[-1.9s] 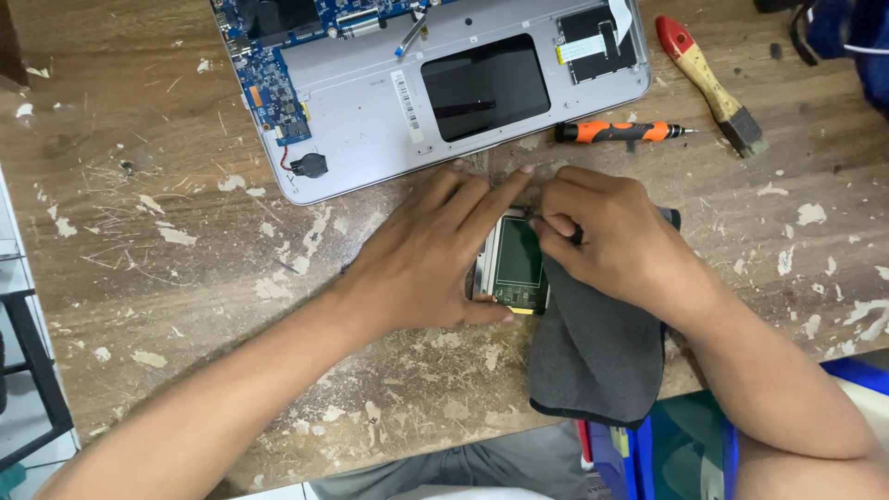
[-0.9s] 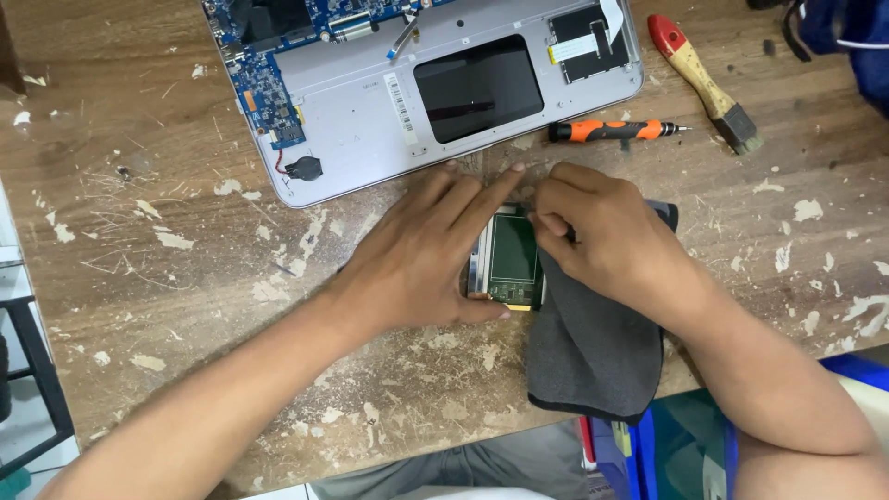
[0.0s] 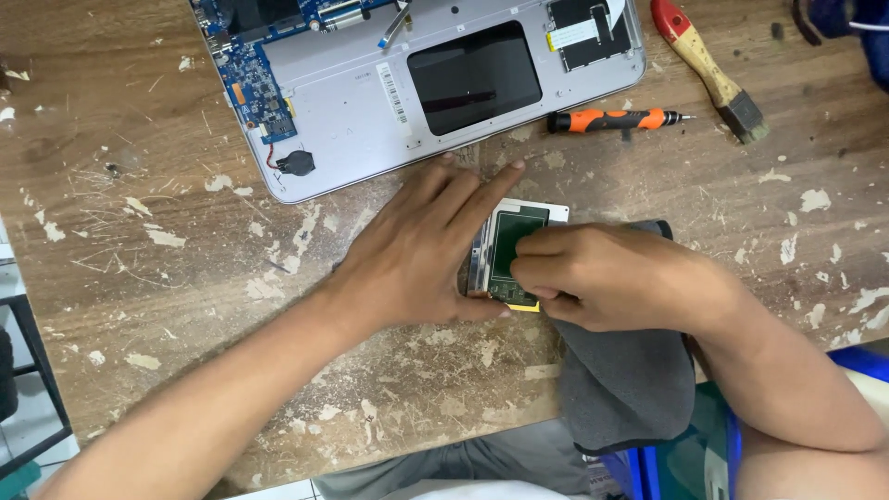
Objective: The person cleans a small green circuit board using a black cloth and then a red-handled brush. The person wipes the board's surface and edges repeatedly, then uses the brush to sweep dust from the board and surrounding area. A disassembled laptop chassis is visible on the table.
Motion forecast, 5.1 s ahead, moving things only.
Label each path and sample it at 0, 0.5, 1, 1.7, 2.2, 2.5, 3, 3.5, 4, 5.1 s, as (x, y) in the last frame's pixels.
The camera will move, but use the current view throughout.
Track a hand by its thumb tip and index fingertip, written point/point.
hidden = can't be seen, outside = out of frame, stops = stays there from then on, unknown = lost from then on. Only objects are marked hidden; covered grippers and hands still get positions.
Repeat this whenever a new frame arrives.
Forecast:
dark gray cloth: (626, 367) (606, 355) (606, 348) (616, 350) (613, 340) (608, 331) (608, 319) (609, 317) (617, 323) (633, 362)
small green circuit board: (515, 256) (513, 227) (502, 251) (512, 256) (514, 255) (511, 264) (515, 258) stops
right hand: (550, 289)/(565, 294) (507, 285)/(524, 292) (517, 264)/(535, 276) (535, 265)/(566, 265) (536, 240)/(566, 253) (517, 229)/(554, 245) (525, 213)/(561, 233) (532, 211)/(566, 233) (565, 219)/(586, 230) (556, 285)/(571, 286)

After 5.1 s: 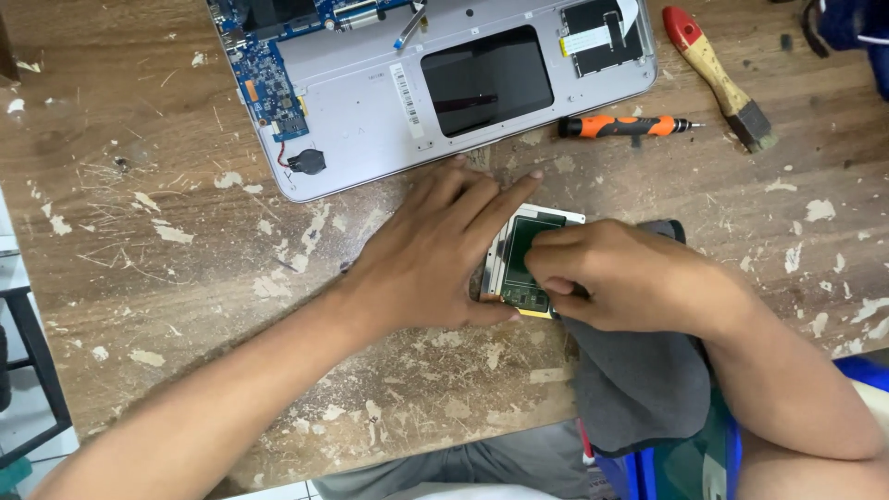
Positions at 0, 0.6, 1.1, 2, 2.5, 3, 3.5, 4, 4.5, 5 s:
dark gray cloth: (640, 367) (606, 336) (604, 337) (619, 363) (643, 355) (646, 340) (677, 306) (656, 306) stops
red-handled brush: (718, 79) (718, 79) (718, 79) (718, 79) (718, 79) (718, 79) (718, 79) (719, 87) (662, 127) (596, 212)
small green circuit board: (524, 260) (520, 267) (528, 263) (530, 228) (529, 258) (534, 258) (535, 255) (538, 256) (534, 238) (521, 219)
left hand: (511, 324)/(531, 177) (514, 324)/(524, 177) (513, 322)/(532, 180) (508, 318)/(532, 177) (511, 324)/(531, 176) (513, 324)/(531, 190) (510, 323)/(539, 229) (514, 322)/(529, 224) (524, 297)/(513, 198) (515, 286)/(505, 183)
right hand: (563, 288)/(579, 290) (528, 226)/(568, 245) (572, 224)/(594, 229) (513, 274)/(533, 290) (553, 272)/(587, 281) (572, 260)/(616, 254) (676, 171)/(706, 163) (714, 113)/(727, 78) (621, 180)/(630, 165) (544, 239)/(547, 229)

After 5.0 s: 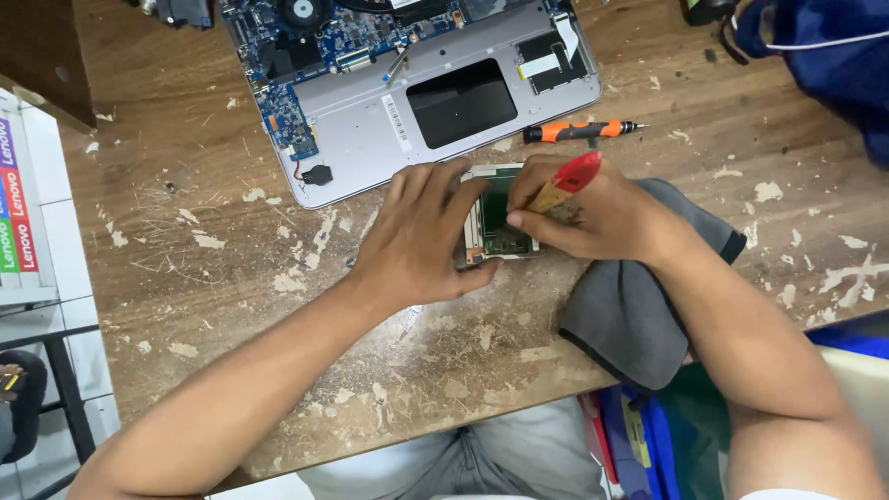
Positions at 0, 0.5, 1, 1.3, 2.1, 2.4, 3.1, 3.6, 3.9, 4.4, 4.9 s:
red-handled brush: (553, 193) (523, 204) (534, 245) (541, 235) (537, 188) (520, 176) (536, 213) (524, 218) (525, 209) (534, 208) (525, 218)
left hand: (499, 272)/(483, 184) (474, 275)/(485, 206) (471, 274)/(489, 197) (469, 272)/(486, 199) (471, 273)/(488, 201) (475, 275)/(487, 201) (487, 275)/(489, 203) stops
right hand: (512, 219)/(514, 210) (485, 240)/(483, 225) (493, 255)/(507, 244) (497, 243)/(516, 239) (494, 228)/(492, 198) (501, 213)/(500, 191) (500, 251)/(496, 224) (501, 241)/(502, 230) (504, 234)/(502, 224) (506, 224)/(499, 219) (505, 233)/(517, 236)

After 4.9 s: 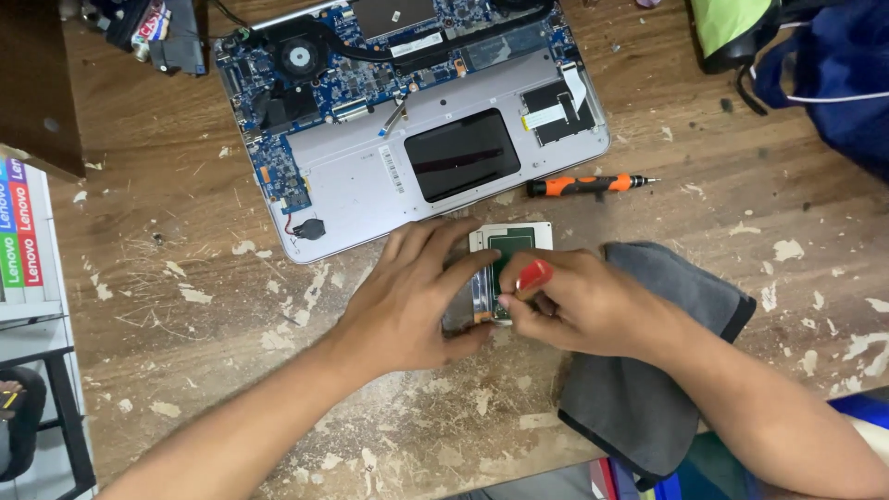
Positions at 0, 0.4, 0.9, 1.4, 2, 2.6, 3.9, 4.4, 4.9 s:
red-handled brush: (526, 283) (541, 281) (556, 291) (554, 304) (565, 289) (552, 315) (568, 286) (566, 280) (555, 300)
left hand: (480, 332)/(488, 260) (480, 333)/(489, 261) (483, 332)/(489, 260) (491, 338)/(494, 253) (493, 334)/(498, 253) (494, 336)/(497, 251) (495, 332)/(484, 312) (499, 334)/(496, 318) (501, 331)/(500, 311)
right hand: (505, 298)/(518, 303) (518, 298)/(527, 297) (509, 306)/(498, 297) (504, 319)/(492, 303) (526, 305)/(514, 300) (520, 319)/(518, 313) (534, 290)/(538, 292) (528, 287)/(532, 287) (529, 317)/(527, 310)

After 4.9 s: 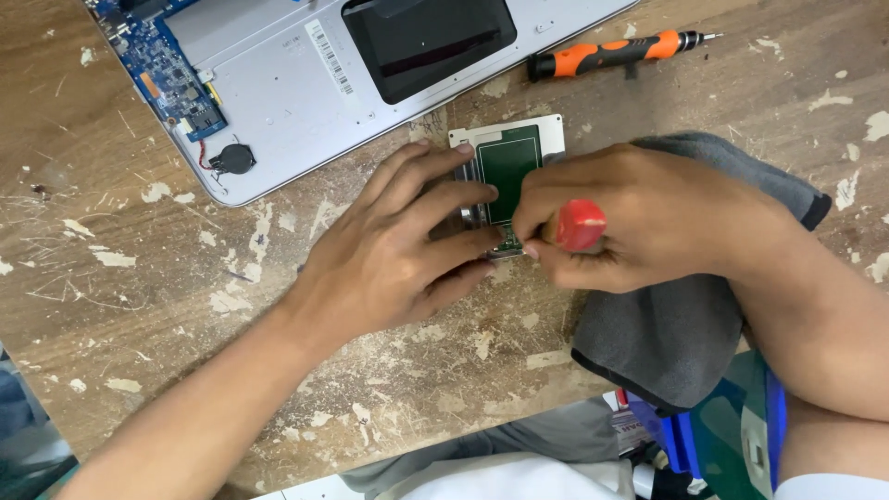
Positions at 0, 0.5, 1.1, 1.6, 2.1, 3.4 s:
red-handled brush: (567, 226) (595, 219) (614, 219) (598, 236) (597, 243) (565, 270)
left hand: (498, 268)/(496, 244) (499, 273)/(495, 239) (497, 271)/(491, 233) (495, 271)/(492, 231) (495, 270)/(487, 214) (493, 267)/(487, 203)
right hand: (532, 251)/(530, 241) (557, 230)/(543, 233) (565, 222)/(533, 210) (547, 256)/(513, 235) (565, 261)/(548, 249) (548, 286)/(528, 272)

